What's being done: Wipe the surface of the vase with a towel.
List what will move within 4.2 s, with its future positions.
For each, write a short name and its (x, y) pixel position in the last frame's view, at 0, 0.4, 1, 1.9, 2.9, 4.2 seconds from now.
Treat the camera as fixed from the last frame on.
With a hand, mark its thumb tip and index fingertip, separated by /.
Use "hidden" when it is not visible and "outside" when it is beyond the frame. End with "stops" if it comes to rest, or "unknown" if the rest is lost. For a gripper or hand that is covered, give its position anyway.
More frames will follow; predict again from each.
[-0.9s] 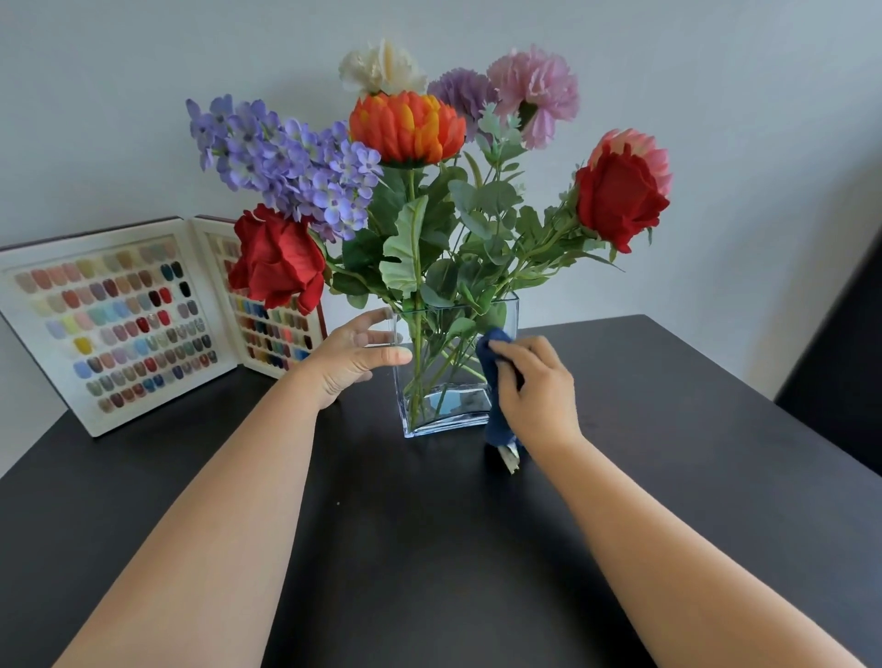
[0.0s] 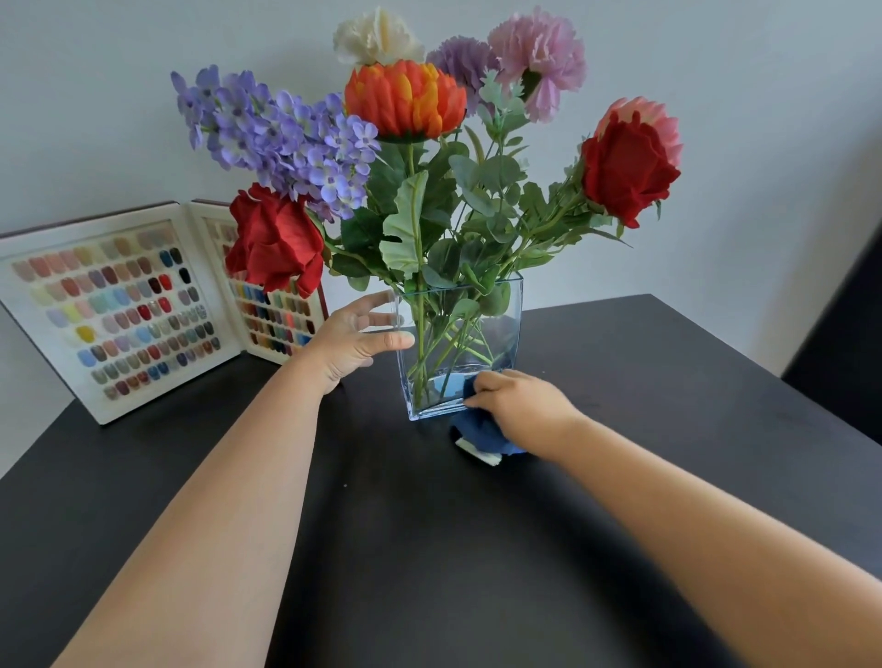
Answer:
blue towel: (485, 427) (521, 434) (536, 408) (468, 430) (53, 530) outside
left hand: (413, 338)/(404, 299) (417, 335)/(405, 297) (416, 335)/(407, 301) (397, 326)/(376, 304) outside outside
right hand: (491, 408)/(463, 399) (523, 388)/(498, 381) (493, 415)/(470, 402) (444, 407)/(419, 404) (159, 476)/(149, 464) outside

